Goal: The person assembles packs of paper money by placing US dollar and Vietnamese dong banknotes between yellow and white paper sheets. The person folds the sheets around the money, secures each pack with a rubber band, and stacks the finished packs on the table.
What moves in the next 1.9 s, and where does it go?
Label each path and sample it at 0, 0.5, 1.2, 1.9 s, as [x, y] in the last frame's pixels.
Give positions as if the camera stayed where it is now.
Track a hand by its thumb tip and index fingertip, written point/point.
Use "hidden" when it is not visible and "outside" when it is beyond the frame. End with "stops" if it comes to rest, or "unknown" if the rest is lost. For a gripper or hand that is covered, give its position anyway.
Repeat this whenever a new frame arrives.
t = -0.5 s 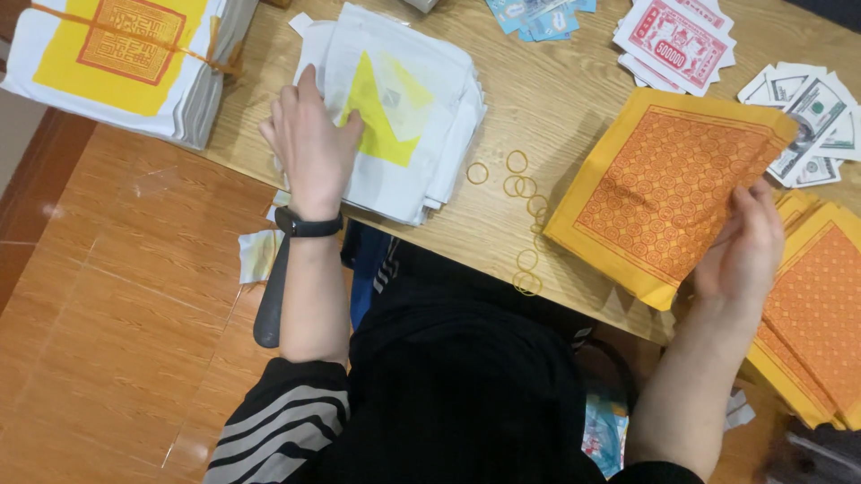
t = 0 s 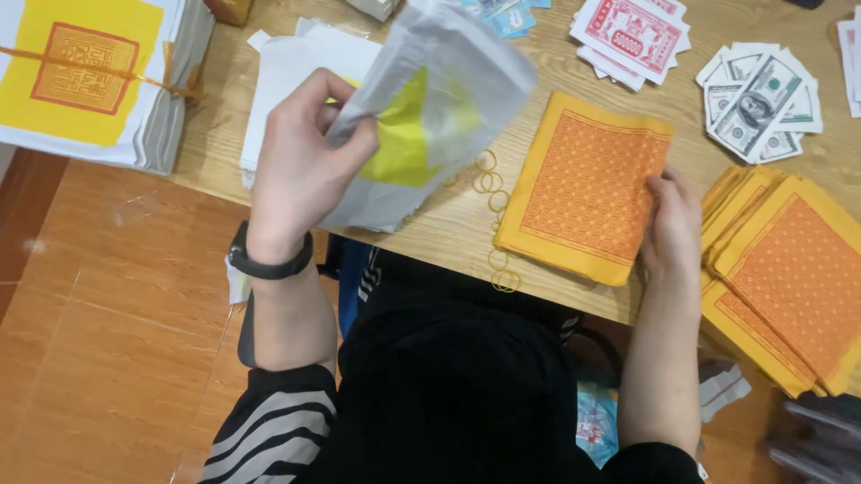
orange patterned yellow paper sheets: [587, 190] [613, 224] [584, 275] [683, 91]
white paper sheets with yellow square: [424, 118] [585, 177] [601, 181] [618, 192]
left hand: [368, 122]/[358, 121] [544, 156]/[544, 126] [563, 154]/[548, 104] [611, 160]/[611, 142]
right hand: [651, 181]/[646, 163] [640, 193]/[649, 161] [633, 182]/[664, 147] [701, 192]/[707, 142]

